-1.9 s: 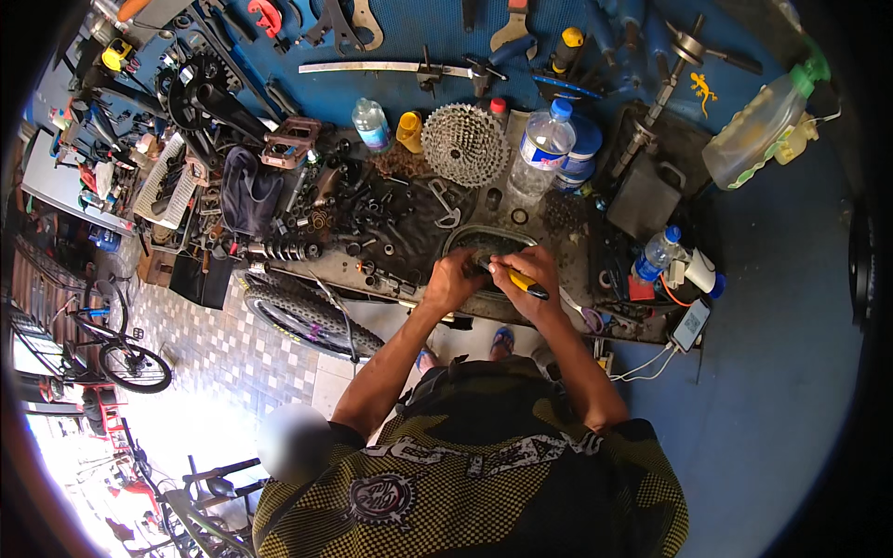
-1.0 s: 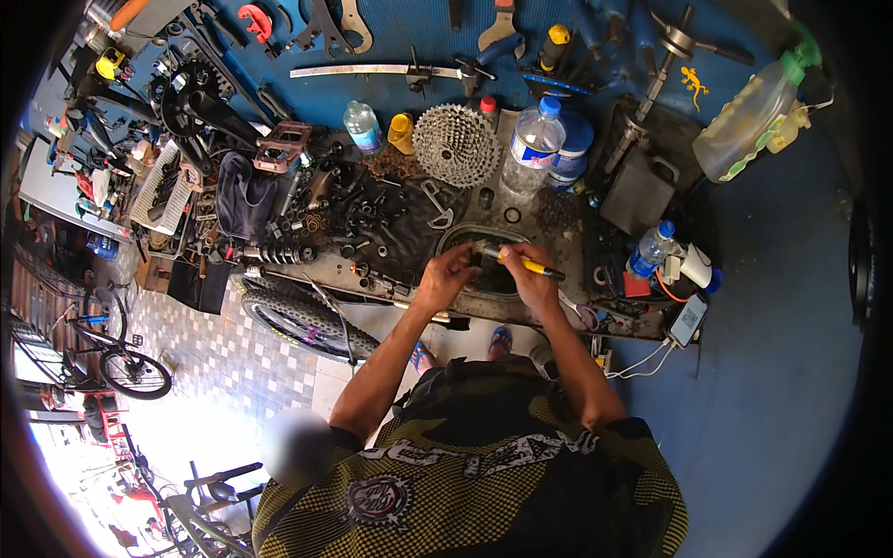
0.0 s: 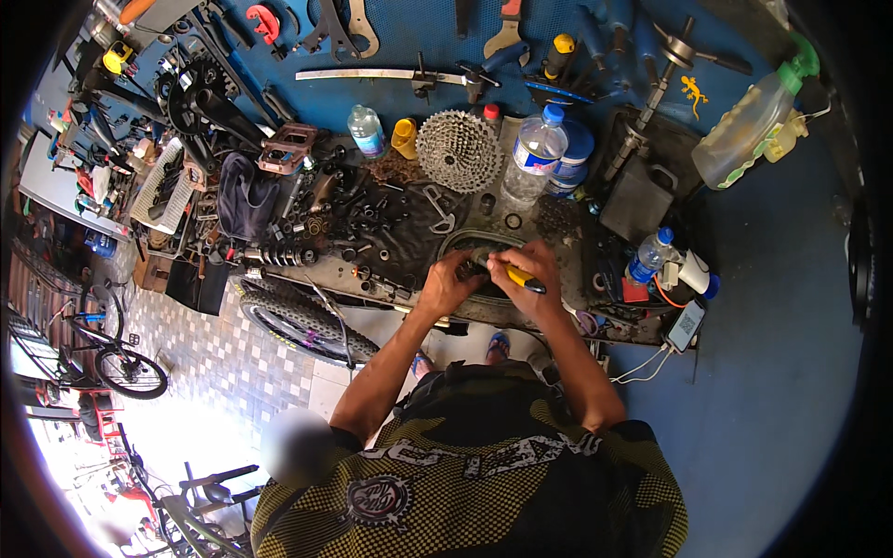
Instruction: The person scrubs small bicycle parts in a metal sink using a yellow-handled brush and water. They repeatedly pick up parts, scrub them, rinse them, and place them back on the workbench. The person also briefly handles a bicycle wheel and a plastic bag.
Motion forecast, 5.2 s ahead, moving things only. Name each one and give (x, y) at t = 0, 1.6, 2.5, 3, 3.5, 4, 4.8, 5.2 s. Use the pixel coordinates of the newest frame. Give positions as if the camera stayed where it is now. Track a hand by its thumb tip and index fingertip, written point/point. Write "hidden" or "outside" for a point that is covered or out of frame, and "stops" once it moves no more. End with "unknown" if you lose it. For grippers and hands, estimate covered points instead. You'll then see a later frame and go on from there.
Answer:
yellow-handled brush: (518, 276) (515, 277) (524, 260) (529, 277) (531, 253) (533, 291) (540, 264) (541, 282)
small black cylindrical bicycle part: (467, 268) (467, 265) (479, 258) (476, 256) (475, 253) (483, 253) (490, 249) (474, 246)
left hand: (480, 279)/(473, 250) (471, 275)/(469, 255) (475, 266)/(485, 250) (477, 268)/(477, 247) (475, 262)/(478, 238) (473, 247)/(478, 248) (487, 256)/(492, 238) (467, 245)/(476, 235)
right hand: (490, 269)/(498, 262) (491, 269)/(500, 269) (520, 245)/(507, 257) (510, 275)/(517, 264) (517, 239)/(513, 256) (515, 283)/(522, 272) (539, 249)/(525, 257) (524, 280)/(531, 276)

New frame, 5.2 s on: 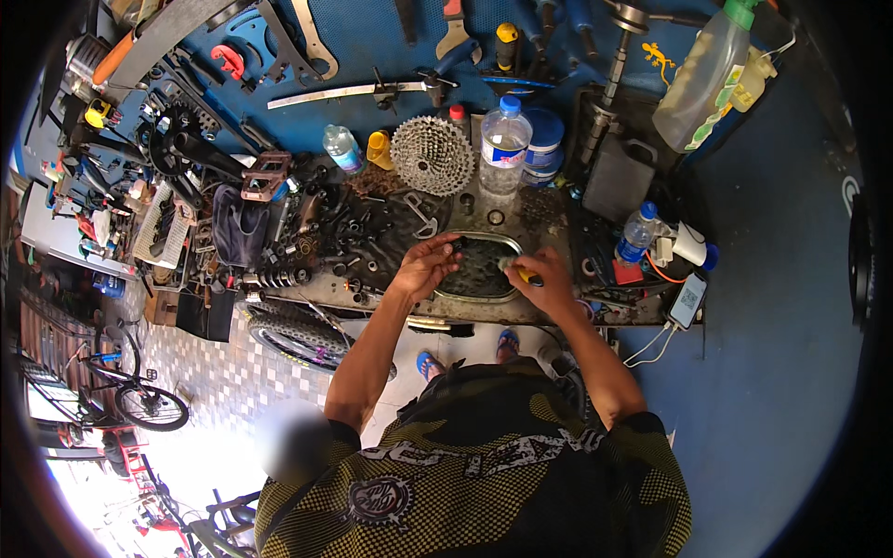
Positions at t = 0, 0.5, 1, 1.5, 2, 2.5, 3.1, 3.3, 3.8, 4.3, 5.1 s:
yellow-handled brush: (526, 273) (518, 248) (517, 273) (541, 277) (554, 277) (549, 276) (555, 272) (544, 270) (536, 278) (550, 288) (509, 275)
left hand: (448, 247)/(457, 236) (466, 262)/(470, 245) (456, 259)/(452, 231) (490, 277)/(481, 245) (464, 267)/(456, 241) (468, 278)/(458, 255) (417, 249)/(411, 224) (343, 248)/(340, 229) (307, 251)/(298, 235) (356, 246)/(345, 232) (342, 301)/(336, 297)
right hand: (509, 274)/(516, 269) (494, 244)/(494, 249) (501, 273)/(510, 272) (519, 273)/(524, 275) (529, 263)/(535, 269) (526, 263)/(533, 274) (533, 262)/(541, 272) (524, 263)/(532, 272) (516, 275)/(524, 278) (529, 282)/(537, 285) (504, 273)/(501, 255)

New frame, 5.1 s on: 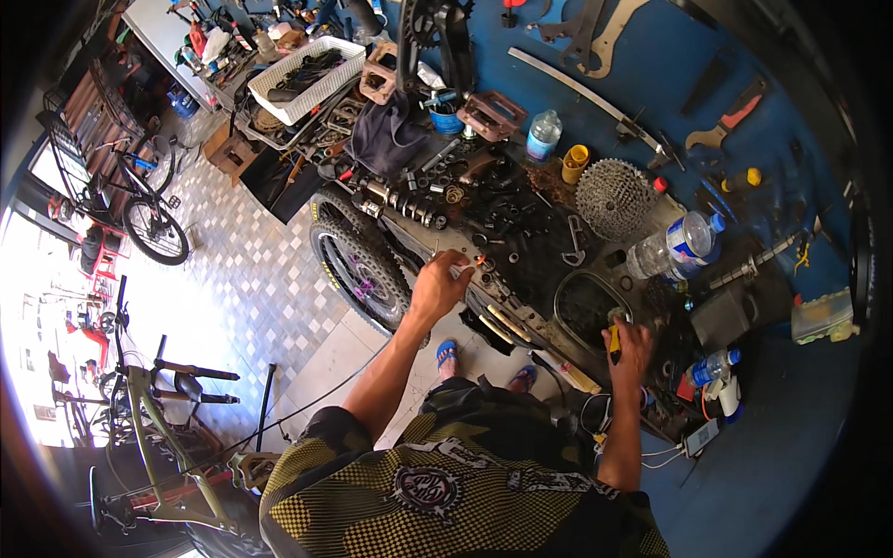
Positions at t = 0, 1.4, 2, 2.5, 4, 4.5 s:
dark grey cloth rag: (385, 137) (385, 137) (385, 137) (385, 137) (270, 119) (442, 365)
left hand: (469, 271)/(462, 263) (493, 174)/(494, 138) (532, 199)/(559, 174) (511, 210)/(513, 184) (231, 47)/(242, 39) (469, 421)/(481, 411)
right hand: (609, 334)/(618, 319) (631, 402)/(636, 392) (631, 370)/(640, 359) (622, 338)/(635, 324) (527, 323)/(529, 308) (449, 354)/(426, 346)

